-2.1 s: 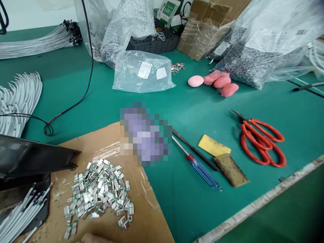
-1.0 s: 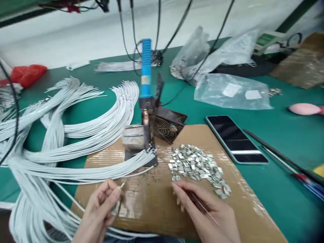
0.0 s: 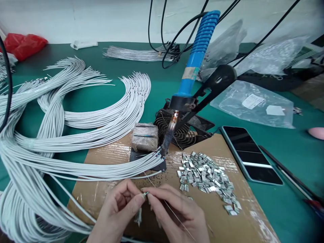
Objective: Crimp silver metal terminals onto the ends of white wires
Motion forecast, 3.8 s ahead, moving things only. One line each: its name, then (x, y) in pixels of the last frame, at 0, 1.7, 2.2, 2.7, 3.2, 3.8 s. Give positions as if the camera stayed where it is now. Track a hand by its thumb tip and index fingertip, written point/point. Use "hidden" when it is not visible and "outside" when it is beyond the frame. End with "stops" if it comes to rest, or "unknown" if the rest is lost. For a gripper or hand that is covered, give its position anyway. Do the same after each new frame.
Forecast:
white wire: (142, 196) (133, 200) stops
thin solder wire: (172, 211) hidden (189, 208) (177, 211) (196, 206) (191, 212)
left hand: (148, 190)/(139, 205) (158, 190)/(146, 194) (157, 192)/(147, 197) (152, 193)/(148, 199) (154, 193)/(148, 198) (154, 196)/(146, 203)

